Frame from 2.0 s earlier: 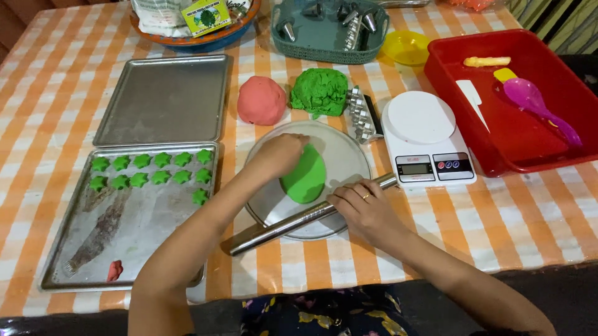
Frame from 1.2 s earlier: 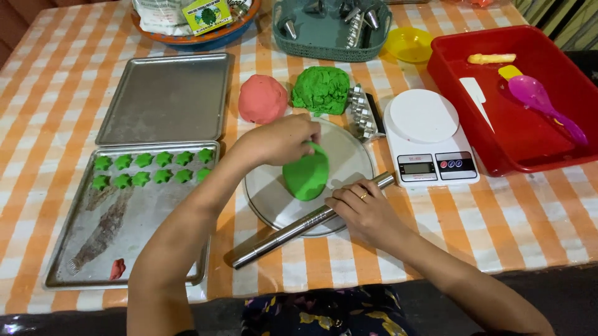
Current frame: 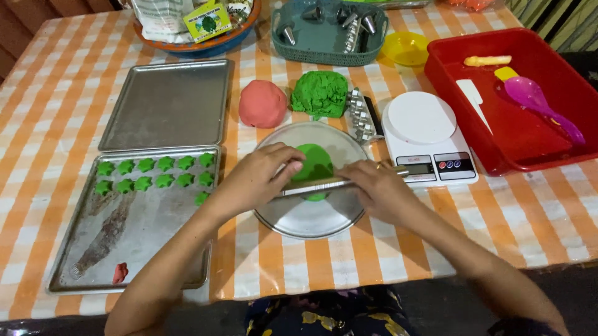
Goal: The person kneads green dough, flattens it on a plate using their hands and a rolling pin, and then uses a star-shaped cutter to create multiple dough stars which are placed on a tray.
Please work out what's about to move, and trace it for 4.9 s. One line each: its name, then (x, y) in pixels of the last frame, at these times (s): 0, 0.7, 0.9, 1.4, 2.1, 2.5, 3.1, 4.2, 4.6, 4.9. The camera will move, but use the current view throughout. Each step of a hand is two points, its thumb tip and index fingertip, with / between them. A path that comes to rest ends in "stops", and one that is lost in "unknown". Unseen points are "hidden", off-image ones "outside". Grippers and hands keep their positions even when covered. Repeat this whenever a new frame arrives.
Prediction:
steel rolling pin: (320, 186) (317, 183) (314, 170) (309, 151) (313, 163) (317, 180) (318, 197) (315, 164) (318, 184) (321, 203)
left hand: (299, 165)/(305, 159) (301, 160)/(295, 140) (296, 139)/(288, 120) (278, 88)/(275, 73) (288, 128)/(283, 117) (299, 164)/(288, 145) (305, 199)/(291, 167) (286, 131)/(280, 118) (300, 176)/(289, 159) (300, 216)/(293, 189)
right hand: (357, 187)/(340, 177) (316, 173)/(323, 135) (305, 157)/(314, 121) (319, 102)/(326, 82) (319, 137)/(324, 124) (324, 180)/(328, 151) (335, 209)/(332, 174) (320, 139)/(321, 126) (329, 190)/(329, 159) (339, 209)/(338, 192)

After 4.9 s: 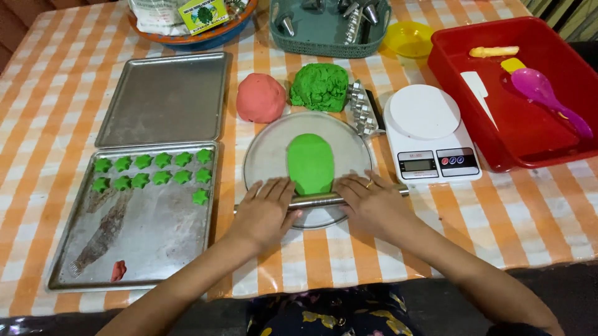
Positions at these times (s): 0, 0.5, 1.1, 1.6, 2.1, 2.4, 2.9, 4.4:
flattened green dough piece: (310, 164) (312, 172) (312, 170) (321, 98) (311, 151) (308, 161) stops
steel rolling pin: (320, 200) (344, 234) (340, 231) (340, 231) (337, 230) (336, 171) (315, 142) (319, 180)
left hand: (300, 213)/(292, 186) (308, 141)/(310, 129) (312, 145)/(313, 135) (313, 109)/(319, 99) (312, 195)/(320, 184) (259, 124)/(267, 112) (284, 127)/(286, 128) (299, 214)/(295, 179)
right hand: (340, 206)/(338, 188) (354, 204)/(350, 203) (351, 205)/(343, 200) (357, 202)/(337, 195) (347, 199)/(342, 195) (355, 180)/(350, 158) (325, 143)/(327, 137) (345, 204)/(333, 175)

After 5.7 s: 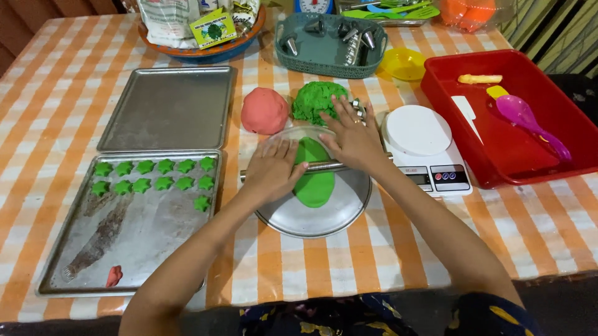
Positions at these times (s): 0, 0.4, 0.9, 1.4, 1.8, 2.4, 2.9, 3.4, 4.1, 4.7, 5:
steel rolling pin: (318, 166) (322, 192) (403, 109) (472, 118) hidden hidden hidden hidden hidden hidden hidden
metal multi-star cutter with black handle: (362, 111) (362, 111) (362, 111) (362, 111) (362, 111) (361, 123) (353, 130) (314, 161) (314, 165) (315, 175) (317, 173)
left hand: (308, 165)/(296, 144) (314, 235)/(305, 190) (318, 246)/(306, 206) (325, 247)/(316, 210) (323, 248)/(315, 211) (323, 249)/(315, 211) (323, 247)/(315, 210) (323, 248)/(315, 211) (322, 248)/(314, 212) (325, 153)/(338, 130) (358, 135)/(363, 136)
right hand: (318, 135)/(320, 115) (333, 201)/(326, 172) (431, 145)/(443, 143) (491, 139)/(483, 127) (415, 114)/(410, 99) (371, 108)/(369, 105) (354, 108)/(346, 107) (306, 136)/(309, 132) (305, 143)/(306, 139) (335, 177)/(319, 167) (328, 179)/(314, 172)

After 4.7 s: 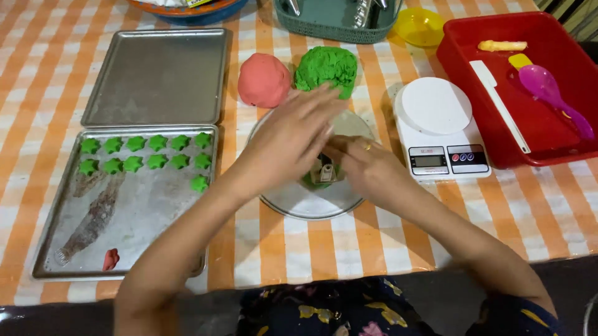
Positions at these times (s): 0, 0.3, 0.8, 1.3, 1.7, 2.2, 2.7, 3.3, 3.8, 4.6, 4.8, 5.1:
flattened green dough piece: (311, 178) (311, 178) (311, 178) (311, 178) (311, 178) (311, 178) (311, 178) (311, 178) (311, 178) (311, 178) (311, 178) (308, 159)
metal multi-star cutter with black handle: (324, 161) (325, 158) (323, 163) (323, 162) (324, 162) (326, 164) (326, 166) (322, 164) (324, 164) (325, 158) (325, 155) (323, 148)
left hand: (334, 133)/(350, 106) (368, 111)/(374, 112) (350, 120)/(363, 122) (338, 127)/(356, 122) (334, 121)/(370, 98) (334, 125)/(376, 93) (335, 122)/(354, 117) (333, 124)/(349, 122) (337, 125)/(352, 122) (341, 110)/(356, 109) (336, 100)/(358, 95) (294, 122)/(325, 103)
right hand: (343, 158)/(325, 148) (335, 161)/(320, 154) (330, 159)/(320, 158) (369, 147)/(360, 152) (336, 177)/(337, 149) (343, 147)/(344, 139) (345, 89)/(335, 84) outside (351, 60)/(335, 60) (329, 156)/(317, 156) (336, 148)/(313, 155) (346, 148)/(315, 156)

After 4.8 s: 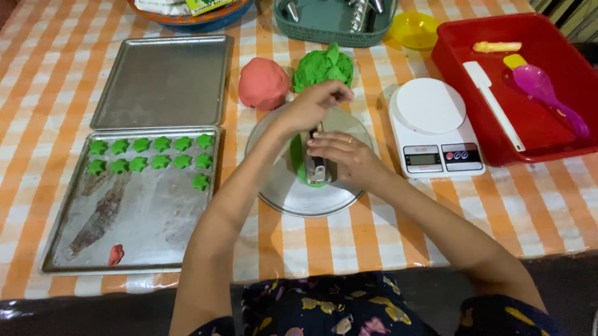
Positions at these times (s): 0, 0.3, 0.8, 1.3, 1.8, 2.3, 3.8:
flattened green dough piece: (297, 156) (299, 157) (301, 157) (303, 153) (293, 169) (313, 109) hidden
left hand: (329, 103)/(349, 98) (290, 125)/(320, 106) (287, 130)/(307, 113) (280, 145)/(286, 138) (283, 180)/(294, 172) (304, 93)/(312, 79) (302, 179)/(302, 164)

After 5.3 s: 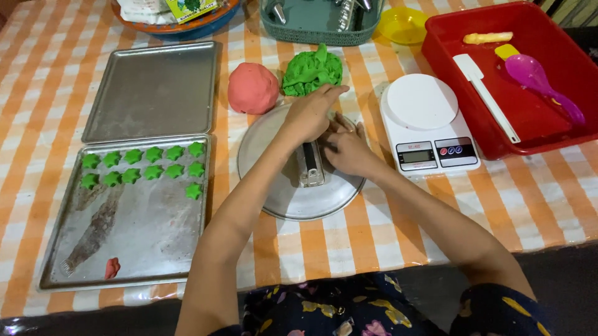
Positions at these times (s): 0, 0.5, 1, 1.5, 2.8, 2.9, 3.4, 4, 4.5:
left hand: (314, 113)/(345, 85) (315, 114)/(346, 89) (316, 114)/(343, 93) (318, 115)/(346, 94) stops
right hand: (321, 148)/(320, 143) (324, 141)/(320, 132) (326, 137)/(323, 130) (326, 139)/(320, 132) (326, 141)/(322, 133) (325, 141)/(321, 133) (326, 136)/(324, 133) (323, 139)/(319, 132) (327, 135)/(329, 137)

